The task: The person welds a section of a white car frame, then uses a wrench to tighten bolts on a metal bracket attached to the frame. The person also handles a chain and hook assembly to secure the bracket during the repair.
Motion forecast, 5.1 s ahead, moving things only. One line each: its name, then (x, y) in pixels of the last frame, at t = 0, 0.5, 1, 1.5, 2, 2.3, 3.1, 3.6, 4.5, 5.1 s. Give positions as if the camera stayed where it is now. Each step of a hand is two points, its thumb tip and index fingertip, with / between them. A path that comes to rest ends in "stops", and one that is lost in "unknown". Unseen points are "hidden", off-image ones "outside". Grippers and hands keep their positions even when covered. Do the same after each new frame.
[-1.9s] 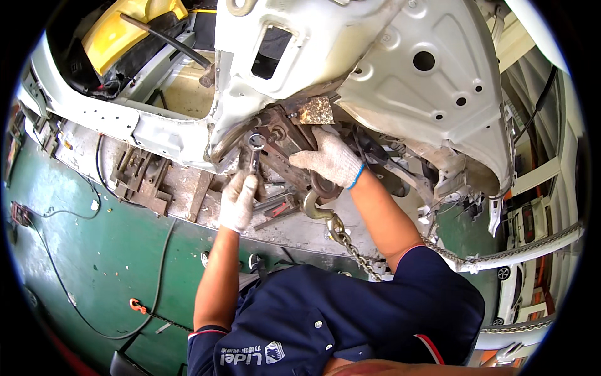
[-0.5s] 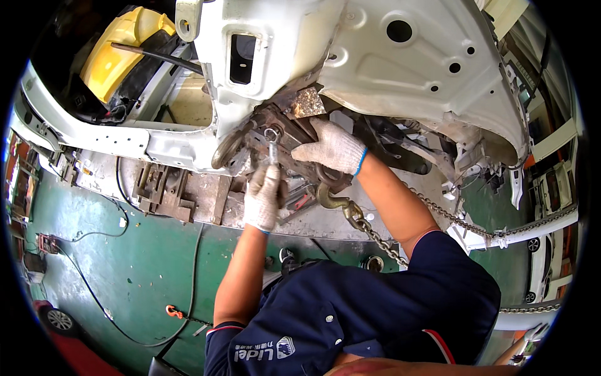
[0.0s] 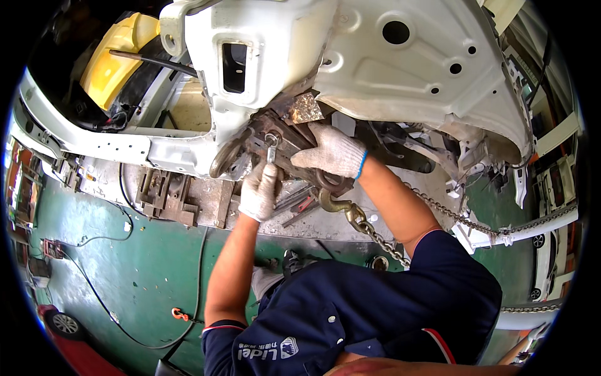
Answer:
silver combination wrench: (270, 160) (269, 166) (274, 164) (258, 161) (266, 165) (282, 184) (296, 174) (291, 178) (278, 175) (255, 168)
rusty pulling clamp with rings: (286, 143) (284, 143) (280, 140) (280, 138) (296, 148) (299, 144) (299, 144) (299, 144) (293, 143) (293, 140)
left hand: (273, 163)/(280, 178) (268, 170)/(283, 182) (273, 166)/(288, 187) (261, 162)/(263, 174) (263, 160)/(274, 182) (273, 160)/(294, 177) (295, 149)/(319, 142) (299, 167)/(327, 149) (295, 196)/(297, 217) (278, 202)/(275, 199)
right hand: (294, 159)/(297, 133) (290, 161)/(299, 139) (290, 165)/(295, 138) (290, 164)/(295, 141) (337, 158)/(330, 152) (287, 225)/(285, 223) (308, 207)/(315, 205) (297, 209)/(304, 214) (336, 166)/(330, 162) (339, 161)/(336, 159)

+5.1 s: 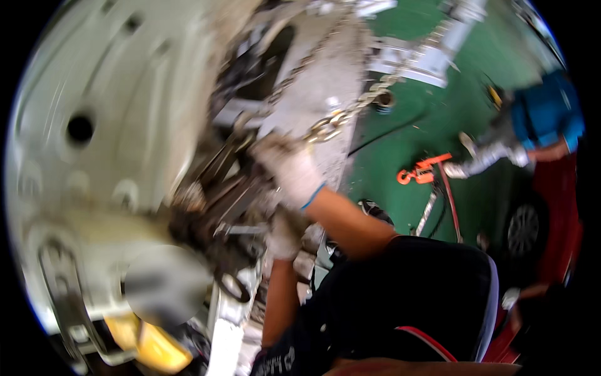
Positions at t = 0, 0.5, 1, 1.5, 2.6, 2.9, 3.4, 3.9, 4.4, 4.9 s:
silver combination wrench: (255, 229) (249, 229) (261, 225) (278, 193) (254, 205) (263, 220) (268, 239) (261, 160) (237, 139) (234, 111)
rusty pulling clamp with rings: (225, 202) (240, 190) (230, 196) (230, 196) (229, 202) (228, 209) (226, 216) (228, 210) stops
left hand: (294, 211)/(290, 213) (259, 209)/(268, 224) (241, 229)/(266, 219) (234, 217)/(257, 193) (293, 147)/(284, 147) (300, 148)/(287, 154) (299, 143)/(279, 148) (294, 213)/(293, 216) (349, 179)/(352, 180) (365, 178)/(371, 177)
right hand: (256, 150)/(254, 152) (267, 176)/(261, 164) (297, 231)/(293, 226) (330, 181)/(328, 173) (323, 189)/(326, 196) (311, 217)/(312, 224) (291, 239)/(289, 242) (316, 165)/(318, 171) (304, 156)/(346, 127) (311, 129)/(331, 103)

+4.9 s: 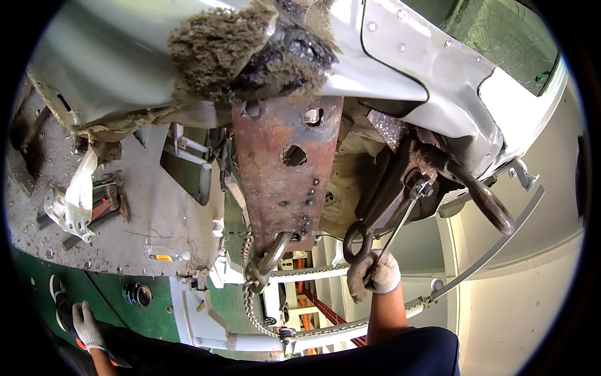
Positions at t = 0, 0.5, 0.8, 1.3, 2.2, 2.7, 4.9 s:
silver combination wrench: (399, 226) (332, 239) (330, 238) (335, 253) (335, 290) (214, 320) hidden
rusty pulling clamp with rings: (394, 183) (394, 183) (394, 183) (394, 183) (386, 189) (388, 185) (419, 183)
left hand: (84, 303)/(88, 311) (231, 277)/(219, 250) (369, 204)/(353, 173) (390, 189)/(350, 172) (425, 171)/(351, 160) (244, 302)/(190, 279) unknown
right hand: (379, 272)/(352, 279) (334, 277)/(312, 283) (310, 284)/(287, 291) (294, 305)/(273, 302) (349, 238)/(332, 209) (326, 244)/(319, 209) (412, 230)/(378, 175)

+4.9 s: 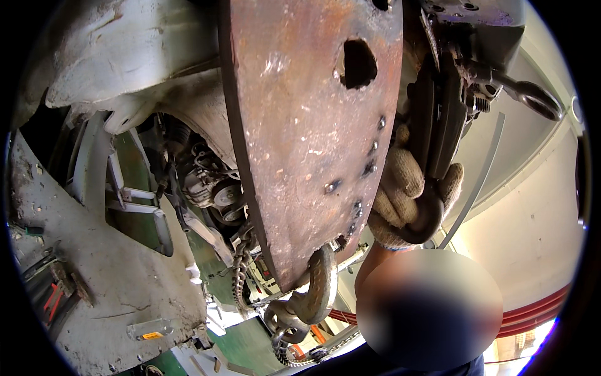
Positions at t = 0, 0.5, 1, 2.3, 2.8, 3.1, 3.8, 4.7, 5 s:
silver combination wrench: hidden hidden hidden (406, 108) (408, 81) (418, 72) (420, 119) (429, 179) (439, 96)
rusty pulling clamp with rings: (439, 122) (437, 121) (426, 118) (422, 126) (425, 127) (418, 128) (413, 121) (406, 120) (419, 122)
right hand: (467, 170)/(405, 121) (465, 165)/(404, 124) (447, 170)/(388, 128) (436, 181)/(362, 156) (441, 177)/(372, 163) (434, 177)/(363, 151) (426, 175)/(370, 151) (418, 169)/(364, 141) (431, 174)/(374, 153)

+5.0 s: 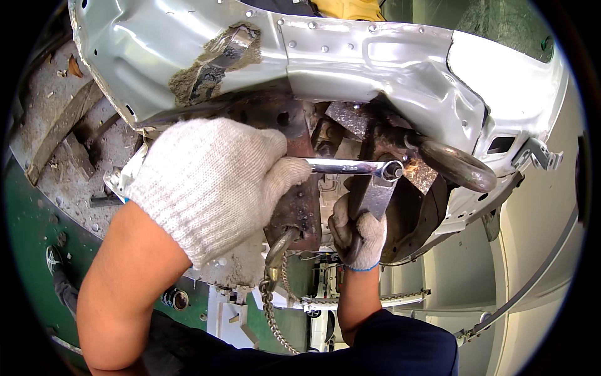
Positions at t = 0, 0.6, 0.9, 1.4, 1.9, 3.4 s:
silver combination wrench: (300, 165) (338, 206) (242, 219) (170, 285) (106, 327) hidden
rusty pulling clamp with rings: (380, 177) (357, 178) (314, 180) (231, 243) (175, 320) (301, 267)
left hand: (299, 171)/(252, 176) (324, 252)/(323, 249) (236, 240)/(242, 263) (188, 296)/(191, 301) (116, 317)/(112, 313) unknown
right hand: (366, 216)/(351, 191) (349, 211)/(336, 186) (315, 217)/(309, 185) (250, 284)/(247, 255) (190, 334)/(196, 327) (290, 305)/(277, 268)

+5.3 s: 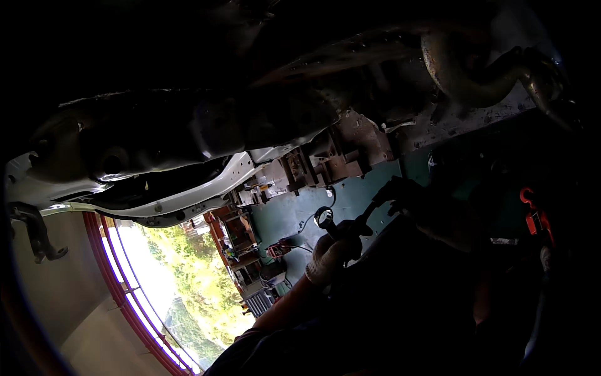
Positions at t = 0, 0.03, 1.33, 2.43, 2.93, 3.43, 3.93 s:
silver combination wrench: (336, 235) (322, 233) (190, 239) (188, 236) (180, 234) (210, 239) (272, 127)
rusty pulling clamp with rings: hidden hidden (227, 78) (217, 99) (216, 93) (234, 84) (234, 75)
left hand: (346, 237)/(364, 228) (339, 239)/(359, 225) (176, 239)/(204, 172) (166, 220)/(185, 177) (163, 212)/(195, 166) (200, 249)/(221, 177) (272, 134)/(284, 117)
right hand: (420, 225)/(428, 198) (417, 225)/(425, 194) (295, 117)/(279, 20) (273, 118)/(258, 53) (262, 121)/(259, 49) (290, 130)/(293, 57) (281, 128)/(284, 53)

